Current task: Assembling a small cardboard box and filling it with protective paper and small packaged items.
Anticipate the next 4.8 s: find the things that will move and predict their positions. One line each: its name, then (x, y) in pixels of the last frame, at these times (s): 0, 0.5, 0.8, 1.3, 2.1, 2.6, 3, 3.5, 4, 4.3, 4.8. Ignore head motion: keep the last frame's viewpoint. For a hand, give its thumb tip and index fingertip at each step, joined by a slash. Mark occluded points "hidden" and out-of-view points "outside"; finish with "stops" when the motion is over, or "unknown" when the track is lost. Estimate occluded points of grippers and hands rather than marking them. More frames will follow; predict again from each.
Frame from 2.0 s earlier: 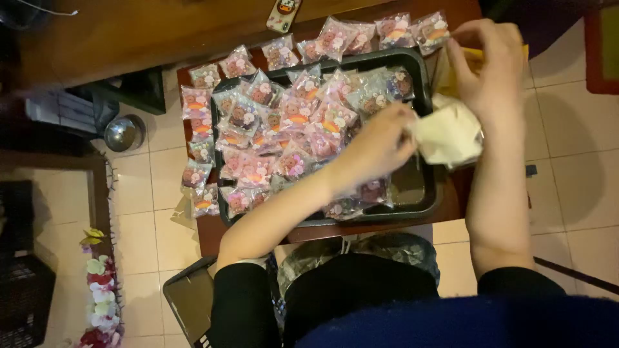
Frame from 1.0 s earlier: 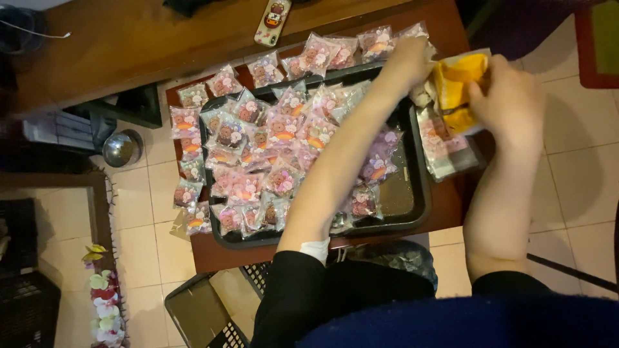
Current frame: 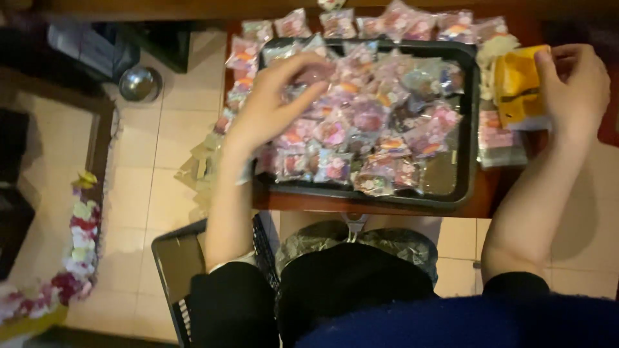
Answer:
yellow plastic bag: (522, 87) hidden hidden hidden hidden hidden hidden (520, 109) stops
green-handled scissors: hidden (232, 165) (232, 165) (232, 165) (221, 179) (182, 182) (69, 193) (125, 133) (246, 84) (284, 71) (288, 81)
small folding cardboard box: hidden (219, 176) (219, 176) (219, 176) (218, 187) (189, 193) (77, 218) (154, 135) (302, 84) (364, 94) (409, 99)
left hand: (325, 89)/(329, 67) (167, 175)/(164, 168) (211, 193)/(210, 190) (238, 182)/(236, 177) (217, 188)/(211, 183) (179, 194)/(175, 189) (90, 215)/(70, 209) (143, 127)/(119, 127) (277, 81)/(256, 78) (324, 77)/(303, 78) (310, 103)/(303, 102)
right hand: (541, 58)/(560, 57) (228, 221)/(221, 205) (236, 216)/(230, 208) (265, 196)/(267, 195) (263, 201)/(259, 201) (231, 206)/(228, 206) (169, 222)/(166, 229) (241, 164)/(233, 160) (369, 155)/(355, 154) (430, 111)/(408, 92) (461, 91)/(456, 78)

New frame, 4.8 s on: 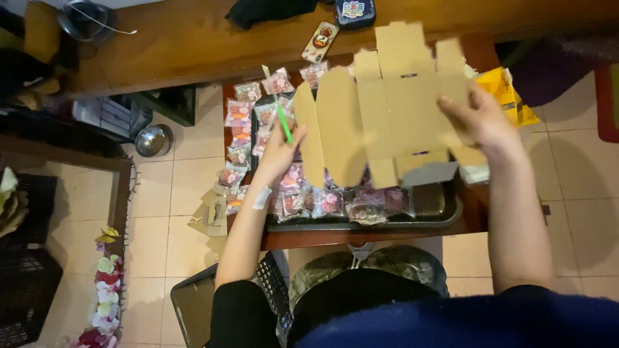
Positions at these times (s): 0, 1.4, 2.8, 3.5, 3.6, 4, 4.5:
green-handled scissors: (279, 108) (430, 188) stops
small folding cardboard box: (389, 111) (423, 55) (359, 101) (359, 107) (367, 103) (367, 111) (355, 110)
left hand: (304, 126)/(298, 126) (418, 199)/(413, 192) (328, 153)/(292, 96) (327, 152)/(297, 96) (328, 163)/(307, 101) (336, 165)/(305, 99) (355, 163)/(309, 111)
right hand: (443, 99)/(438, 87) (451, 71)/(454, 54) (409, 111)/(418, 78) (385, 134)/(401, 95) (389, 130)/(403, 103) (406, 120)/(405, 111) (389, 134)/(405, 100)

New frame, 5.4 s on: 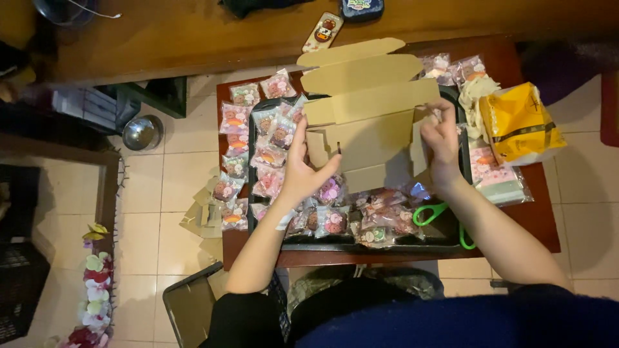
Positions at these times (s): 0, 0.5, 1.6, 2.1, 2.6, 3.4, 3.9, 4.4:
small folding cardboard box: (369, 130) (367, 131) (371, 145) (362, 137) (373, 144) (379, 137) (378, 127) (375, 129)
left hand: (338, 157)/(307, 111) (339, 161)/(303, 105) (345, 162)/(339, 135) (335, 155)/(329, 151) (344, 206)/(343, 141) (351, 201)/(335, 143) (350, 177)/(332, 145) (353, 185)/(332, 126)
right hand: (425, 127)/(429, 104) (422, 133)/(421, 94) (428, 138)/(413, 99) (421, 146)/(400, 100) (439, 129)/(418, 116) (438, 124)/(421, 111) (424, 121)/(416, 112) (408, 129)/(419, 112)

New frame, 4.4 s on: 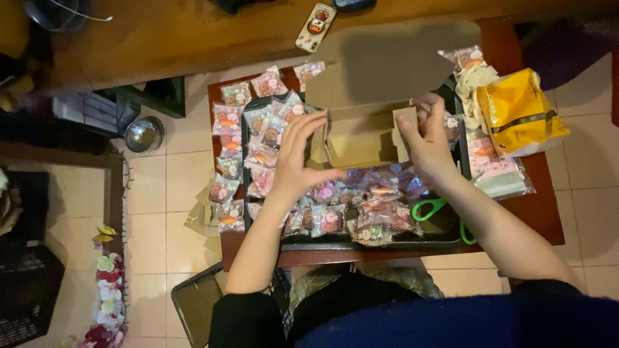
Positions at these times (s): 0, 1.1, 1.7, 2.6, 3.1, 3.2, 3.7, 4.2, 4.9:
small folding cardboard box: (368, 121) (368, 127) (359, 131) (370, 149) (367, 152) (362, 157) (354, 167) (347, 168) (357, 163)
left hand: (348, 179)/(323, 121) (341, 156)/(327, 128) (322, 146)/(293, 103) (345, 169)/(329, 114) (343, 173)/(335, 120) (341, 159)/(339, 120) (343, 154)/(335, 121) (335, 160)/(337, 134) (340, 156)/(335, 122)
right hand: (403, 118)/(413, 101) (405, 119)/(418, 94) (397, 129)/(398, 115) (395, 141)/(400, 122) (395, 142)/(396, 125) (391, 156)/(394, 129) (380, 155)/(383, 137) (376, 164)/(378, 145) (382, 160)/(382, 136)

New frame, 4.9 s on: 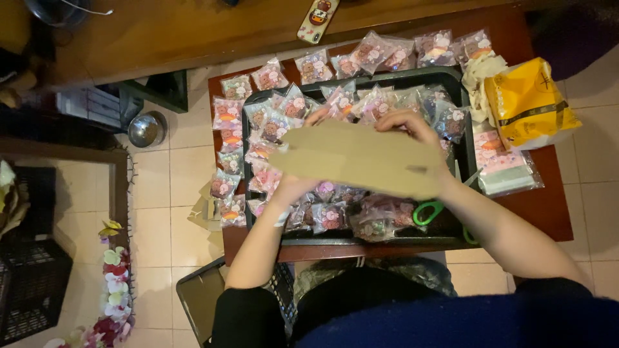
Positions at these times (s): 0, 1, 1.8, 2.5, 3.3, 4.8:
small folding cardboard box: (358, 158) (348, 163) (371, 144) (366, 147) (347, 158) (360, 143)
left hand: (341, 151)/(335, 116) (340, 150)/(340, 127) (325, 146)/(324, 134) (332, 148)/(328, 117) (337, 153)/(328, 114) (315, 139)/(318, 113)
right hand: (383, 155)/(383, 130) (376, 161)/(385, 128) (399, 121)/(410, 100) (393, 126)/(387, 105) (384, 149)/(391, 114) (388, 125)/(380, 109)

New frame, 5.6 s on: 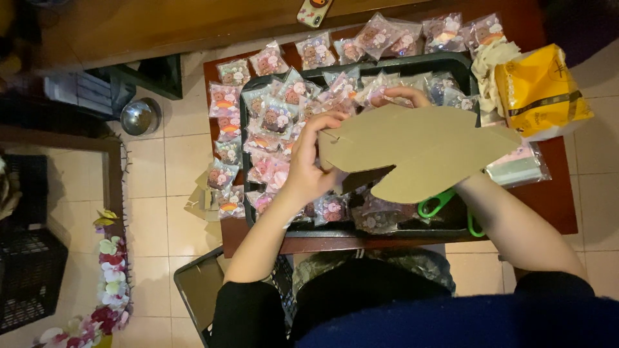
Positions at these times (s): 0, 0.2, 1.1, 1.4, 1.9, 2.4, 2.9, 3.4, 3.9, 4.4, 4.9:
small folding cardboard box: (401, 153) (402, 155) (407, 154) (372, 140) (349, 118) (353, 114) (345, 114) (345, 114) (345, 114) (345, 114) hidden
left hand: (352, 161)/(338, 124) (353, 161)/(340, 123) (361, 169)/(354, 128) (331, 135)/(330, 120) (306, 116)/(305, 106) (309, 113)/(301, 86) (321, 126)/(328, 120) (314, 144)/(324, 128) (215, 210)/(219, 187) (167, 243)/(165, 231) (226, 199)/(219, 187)
right hand: (393, 133)/(389, 95) (395, 141)/(387, 100) (388, 127)/(397, 101) (399, 119)/(398, 81) (396, 108)/(403, 67) (392, 118)/(384, 96) (420, 103)/(405, 84) (451, 142)/(446, 116) (323, 219)/(333, 206) (171, 285)/(151, 277) (198, 189)/(201, 175)

